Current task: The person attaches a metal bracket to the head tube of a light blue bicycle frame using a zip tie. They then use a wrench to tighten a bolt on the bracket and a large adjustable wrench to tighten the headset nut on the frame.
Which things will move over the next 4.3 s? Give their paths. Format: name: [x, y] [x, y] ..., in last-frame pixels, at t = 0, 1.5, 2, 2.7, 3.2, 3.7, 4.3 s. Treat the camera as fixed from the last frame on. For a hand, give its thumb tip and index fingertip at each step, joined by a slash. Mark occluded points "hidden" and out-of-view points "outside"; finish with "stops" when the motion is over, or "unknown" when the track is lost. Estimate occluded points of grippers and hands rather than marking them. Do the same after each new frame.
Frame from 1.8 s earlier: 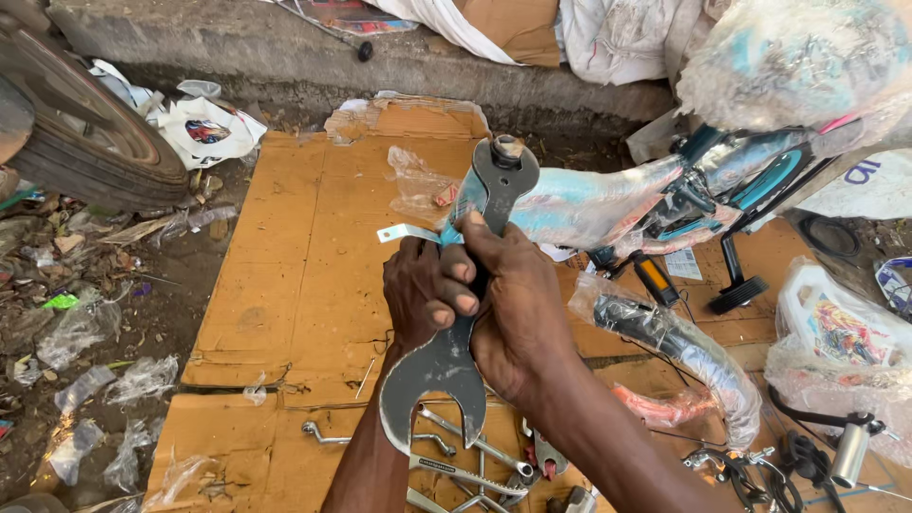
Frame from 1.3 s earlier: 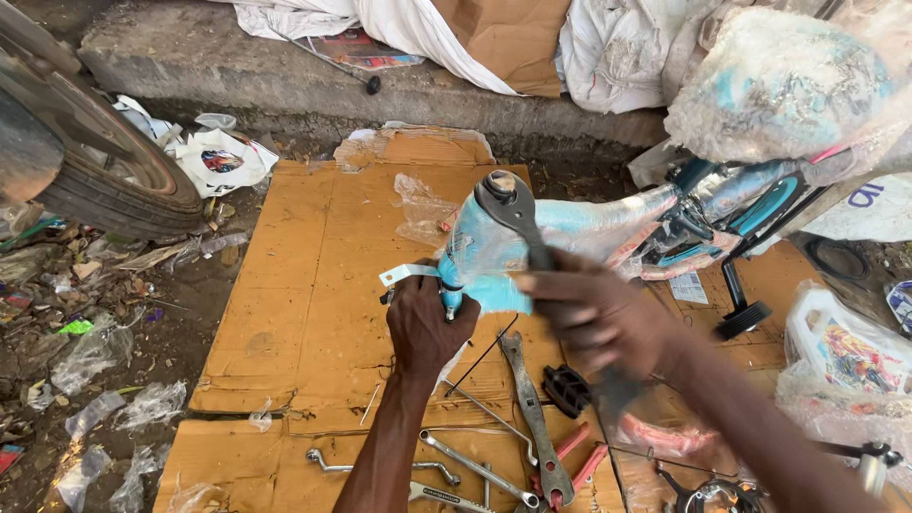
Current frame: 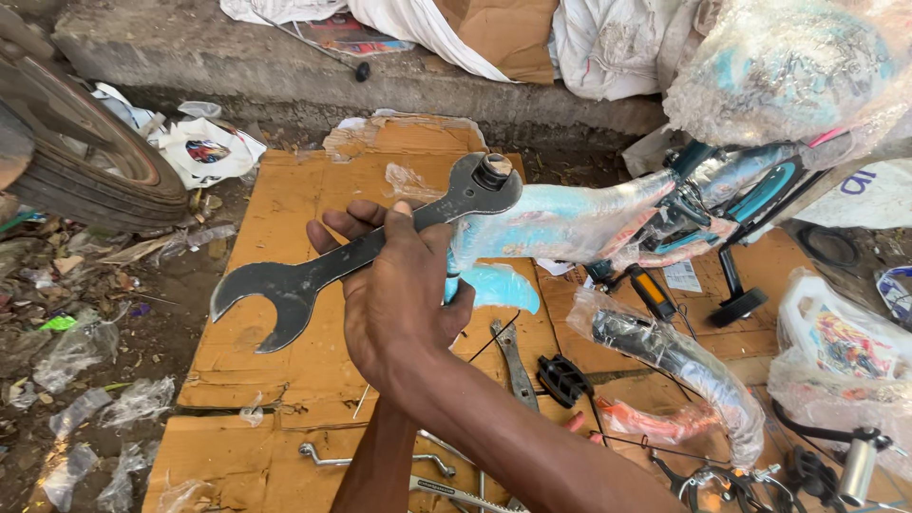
large black double-ended flat wrench: [356, 256] [436, 323] [430, 304] [595, 253] [440, 330] [398, 289] [405, 292]
light blue child's bicycle in plastic wrap: [620, 214] [622, 217] [621, 215] [625, 194] [620, 218] stops
left hand: [392, 281]/[385, 286] [391, 263]/[406, 254] [430, 276]/[427, 278] [457, 284]/[439, 276] [442, 271]/[431, 259] [411, 253]/[413, 249] [414, 262]/[414, 258]
right hand: [404, 212]/[396, 213] [478, 234]/[465, 238] [471, 201]/[465, 214] [547, 209]/[543, 235] [477, 232]/[472, 236] [461, 198]/[456, 207] [461, 210]/[456, 209]

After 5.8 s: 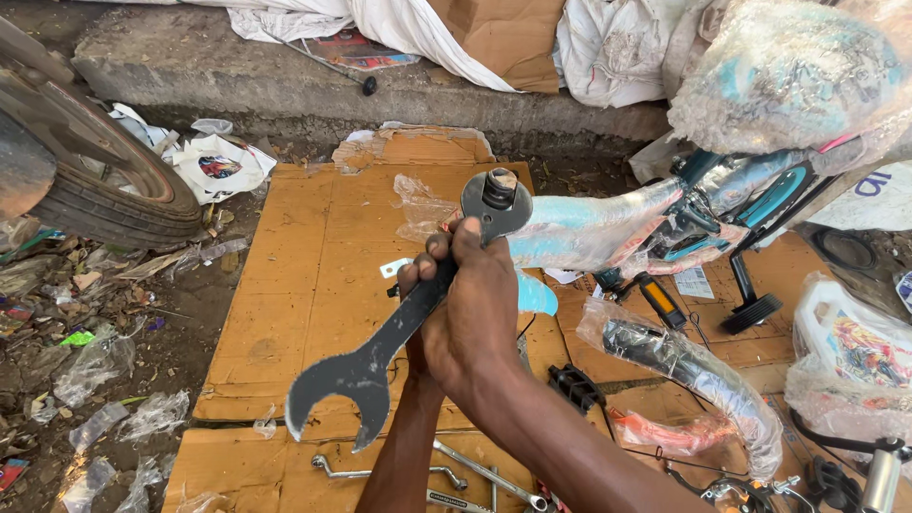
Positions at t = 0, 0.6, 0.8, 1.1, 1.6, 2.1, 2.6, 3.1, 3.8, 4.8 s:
large black double-ended flat wrench: [413, 309] [479, 337] [501, 336] [549, 317] [585, 285] [542, 343] [536, 477] [526, 443] stops
light blue child's bicycle in plastic wrap: [627, 225] [627, 224] [625, 223] [620, 223] [626, 214] [627, 226] [627, 226] [615, 245] [623, 224] [607, 234]
left hand: [409, 276]/[417, 269] [485, 295]/[449, 265] [480, 300]/[443, 271] [465, 296]/[439, 273] [466, 297]/[440, 276] [472, 294]/[452, 280] [470, 296]/[450, 283] [472, 294]/[453, 280] [473, 293]/[451, 276] [471, 293]/[450, 273]
right hand: [470, 225]/[455, 235] [478, 232]/[488, 243] [466, 247]/[484, 252] [489, 253]/[504, 245] [516, 259]/[531, 253] [503, 289]/[507, 288] [498, 418]/[491, 403] [516, 208]/[503, 183] [525, 173]/[514, 172] [544, 139]/[529, 141]

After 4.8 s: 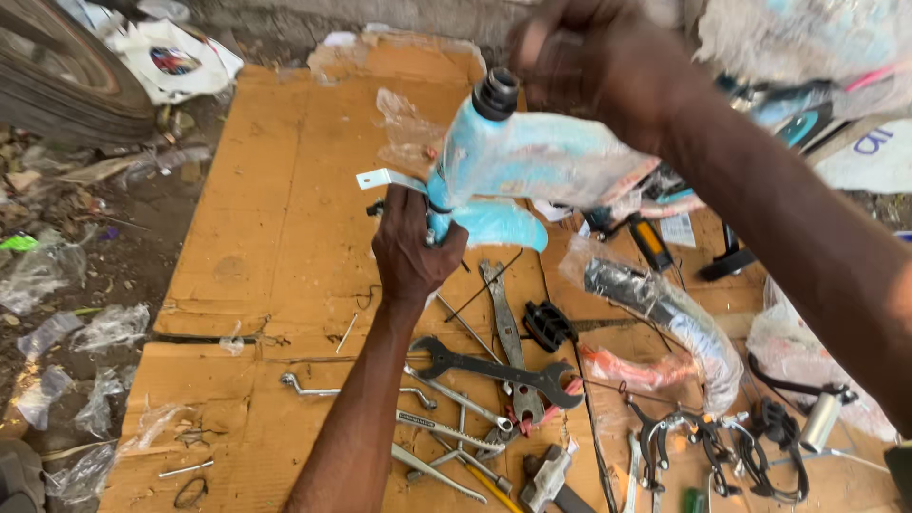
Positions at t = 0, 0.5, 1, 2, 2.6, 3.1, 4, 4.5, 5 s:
silver tongue-and-groove pliers: [435, 439] [435, 439] [435, 439] [529, 193] outside outside outside outside outside
light blue child's bicycle in plastic wrap: [606, 164] [594, 176] [602, 180] [639, 178] [637, 138] stops
small beige tube plug: hidden hidden hidden hidden hidden [526, 37] [512, 64] [513, 62] [519, 63]
left hand: [455, 219]/[433, 195] [451, 218]/[433, 203] [464, 414]/[462, 346] [513, 249]/[497, 198] outside outside outside outside outside
right hand: [553, 37]/[535, 39] [525, 107]/[533, 97] [500, 124]/[492, 107] [531, 99]/[505, 77] outside outside outside outside outside

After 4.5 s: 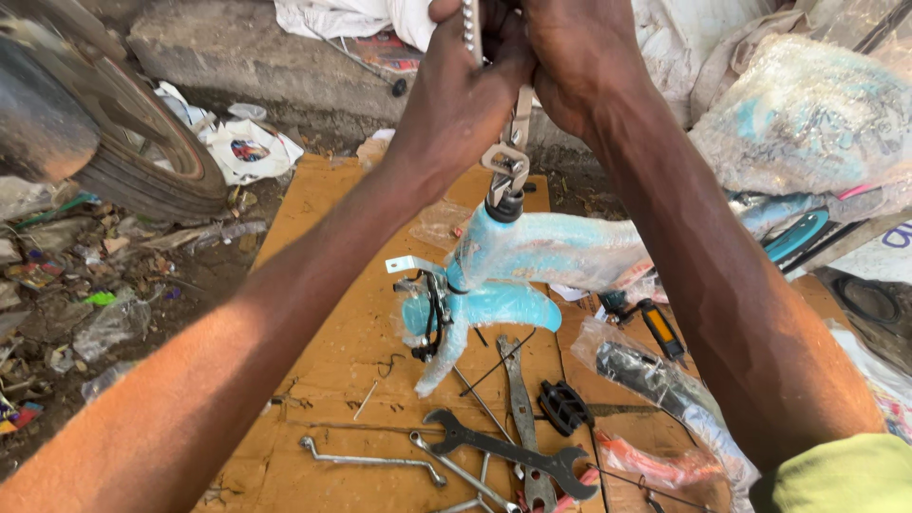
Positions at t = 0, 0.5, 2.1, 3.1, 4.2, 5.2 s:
silver tongue-and-groove pliers: [506, 100] [485, 114] [491, 119] [497, 157] [466, 111] [472, 163]
left hand: [520, 39]/[525, 45] [477, 24]/[497, 43] [523, 89]/[518, 82] [464, 71]/[484, 57] [491, 55]/[493, 59] [433, 127]/[443, 136]
right hand: outside/[487, 6] outside/[534, 45] [363, 33]/[419, 21] unknown

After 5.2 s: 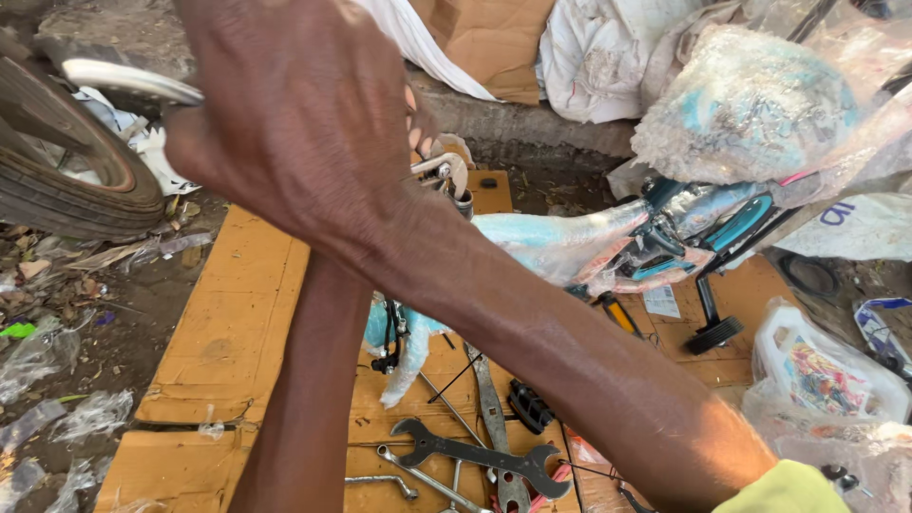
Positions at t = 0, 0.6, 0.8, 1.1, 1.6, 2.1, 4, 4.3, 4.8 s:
silver tongue-and-groove pliers: [413, 167] [408, 173] [408, 162] [391, 173] [177, 68] [138, 136] [443, 93] hidden [302, 430]
left hand: [374, 127]/[387, 137] [414, 69]/[430, 87] [477, 45]/[484, 83] [422, 63]/[429, 67] [406, 84]/[414, 80] [380, 118]/[384, 109] outside/[474, 41] [481, 41]/[451, 96] [340, 377]/[308, 384]
right hand: [225, 97]/[214, 10] [261, 59]/[344, 60] outside/[428, 19] [247, 44]/[306, 28] [225, 68]/[282, 32] [150, 121]/outside outside outside/[530, 31] [519, 415]/[517, 400]

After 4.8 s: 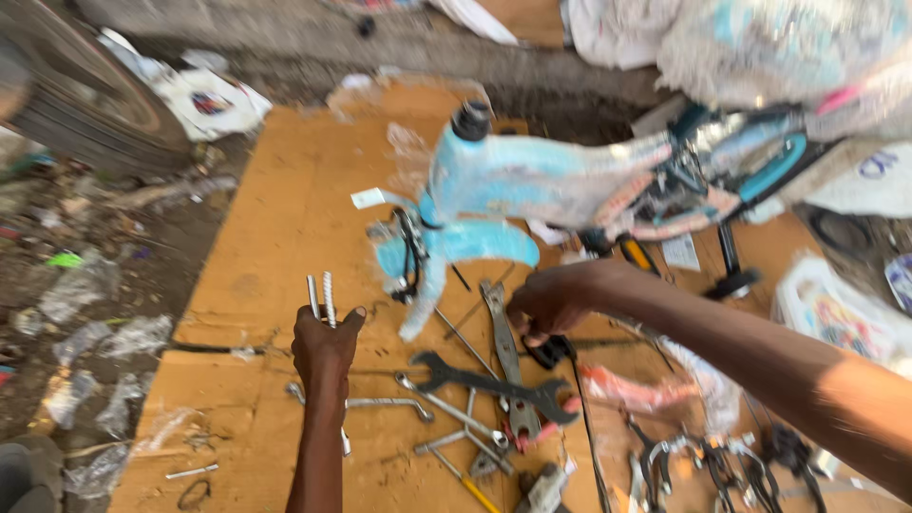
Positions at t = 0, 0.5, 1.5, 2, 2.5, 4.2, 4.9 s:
large black double-ended flat wrench: [493, 386] [493, 386] [551, 294] [400, 248] [418, 241] [436, 252] [613, 211]
light blue child's bicycle in plastic wrap: [606, 182] [593, 182] [607, 177] [607, 171] [607, 172] [606, 167] [601, 153]
left hand: [361, 307]/[332, 315] [446, 231]/[394, 204] [447, 227]/[427, 220] [407, 225]/[391, 224] [437, 238]/[430, 228] [438, 233]/[430, 218] [447, 238]/[431, 218]
right hand: [533, 346]/[532, 333] [496, 368]/[512, 331] [538, 256]/[521, 264] [425, 180]/[413, 193] [427, 163]/[432, 177] [456, 174]/[450, 190] [571, 174]/[561, 198]

